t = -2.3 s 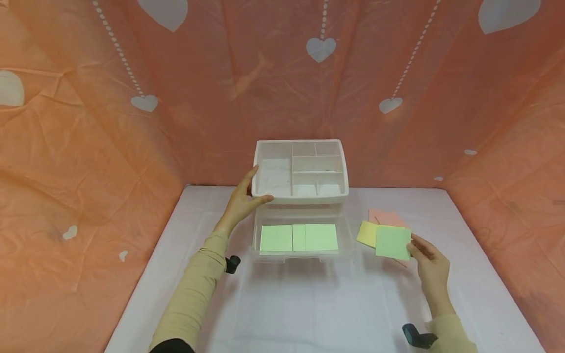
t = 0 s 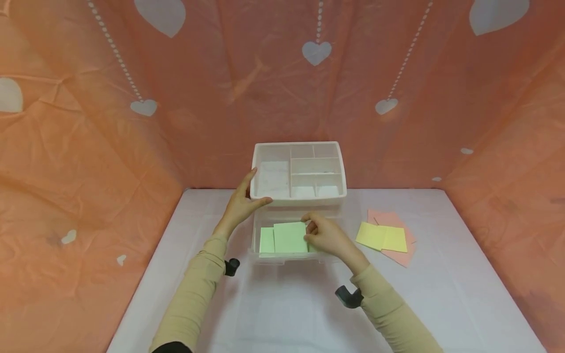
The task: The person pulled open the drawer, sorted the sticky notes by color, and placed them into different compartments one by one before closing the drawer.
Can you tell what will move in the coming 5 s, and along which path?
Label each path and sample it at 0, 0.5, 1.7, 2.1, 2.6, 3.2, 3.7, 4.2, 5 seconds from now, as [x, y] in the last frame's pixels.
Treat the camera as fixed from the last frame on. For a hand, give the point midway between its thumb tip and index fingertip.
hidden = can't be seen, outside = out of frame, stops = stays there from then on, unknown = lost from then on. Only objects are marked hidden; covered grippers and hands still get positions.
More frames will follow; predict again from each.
clear plastic drawer: [298, 238] [298, 238] [298, 238] [298, 239] [298, 234] [298, 226] [298, 216] [299, 210] [299, 210]
right hand: [299, 230] [298, 225] [305, 267] [299, 267] [296, 261] [296, 246] [293, 228] [292, 217] [295, 231]

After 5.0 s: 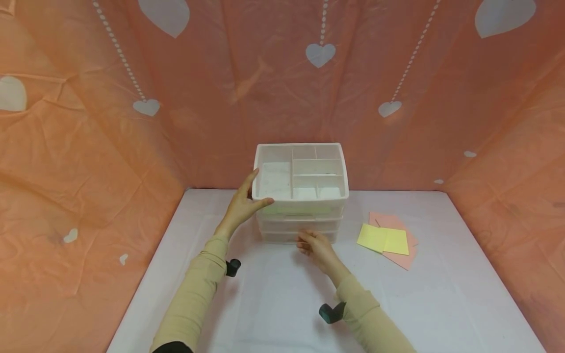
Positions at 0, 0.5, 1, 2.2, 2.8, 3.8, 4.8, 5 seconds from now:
clear plastic drawer: [300, 227] [300, 229] [299, 241] [299, 249] stops
right hand: [296, 232] [295, 232] [297, 249] [295, 279] [330, 251] [376, 232] [381, 239] [385, 237]

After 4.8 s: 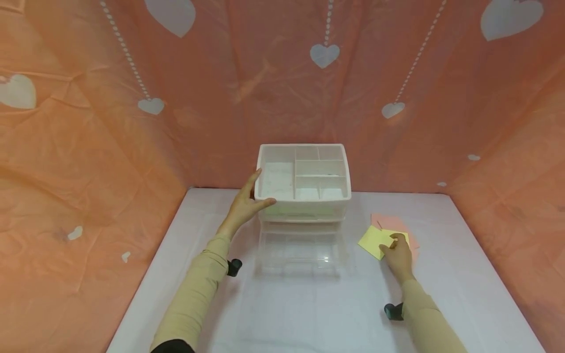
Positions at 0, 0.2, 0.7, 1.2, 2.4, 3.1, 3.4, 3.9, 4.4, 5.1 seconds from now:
yellow sticky note pad: [374, 242] [375, 242] [383, 238] [380, 233] [304, 224] [283, 240] [280, 244] stops
right hand: [384, 242] [387, 241] [395, 235] [394, 227] [316, 216] [289, 229] [286, 234] [285, 235] [287, 233] [331, 220]

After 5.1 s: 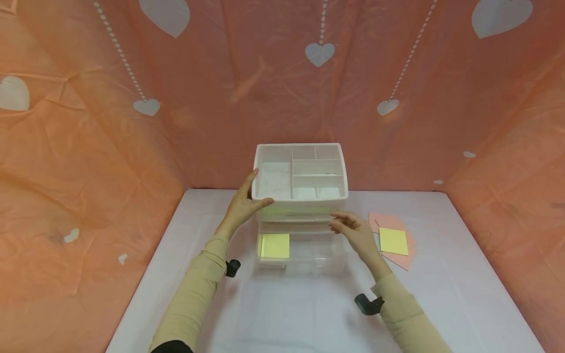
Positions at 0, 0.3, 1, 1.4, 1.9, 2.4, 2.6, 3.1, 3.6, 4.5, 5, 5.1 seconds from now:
yellow sticky note pad: [394, 241] [394, 241] [394, 241] [394, 241] [394, 241] [395, 241] [396, 238] [395, 227] [361, 220] [305, 243] stops
right hand: [328, 219] [358, 218] [401, 229] [403, 242] [402, 247] [405, 242] [407, 239] [407, 225] [373, 217] [312, 234] stops

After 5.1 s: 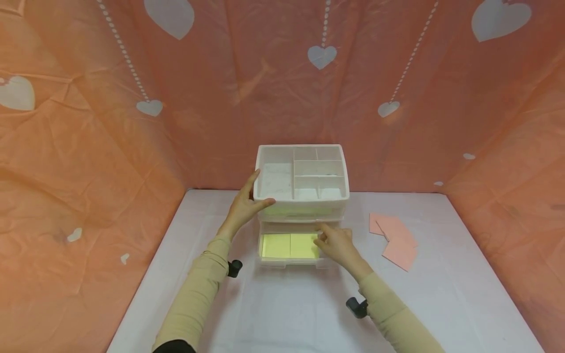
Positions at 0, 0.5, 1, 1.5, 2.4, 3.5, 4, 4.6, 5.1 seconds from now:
clear plastic drawer: [301, 250] [300, 249] [302, 242] [301, 229] stops
clear plastic drawer: hidden hidden hidden [295, 240] [295, 240] [301, 240] [301, 247] [303, 256] [302, 259]
right hand: [310, 236] [303, 266] [298, 262] [294, 239] [294, 234] [299, 243] [302, 252] [303, 269] [302, 278]

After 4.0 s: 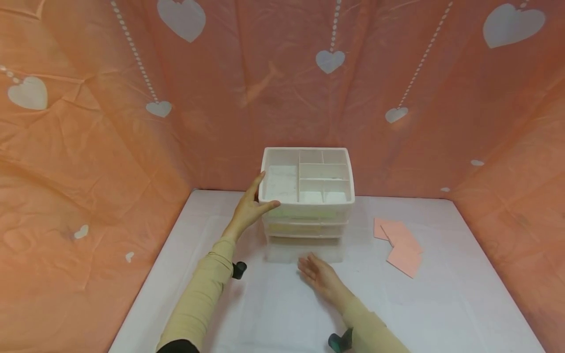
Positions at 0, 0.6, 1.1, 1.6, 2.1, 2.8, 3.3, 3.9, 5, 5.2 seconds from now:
clear plastic drawer: [305, 250] [306, 259] stops
pink sticky note pad: [404, 260] [404, 260] [404, 260] [404, 260] [404, 260] [404, 260] [404, 260] [403, 259] [398, 254] [389, 249]
right hand: [305, 255] [306, 272] [305, 281] [305, 282] [300, 276] [374, 237] [409, 250] [411, 261] [412, 249] [404, 244]

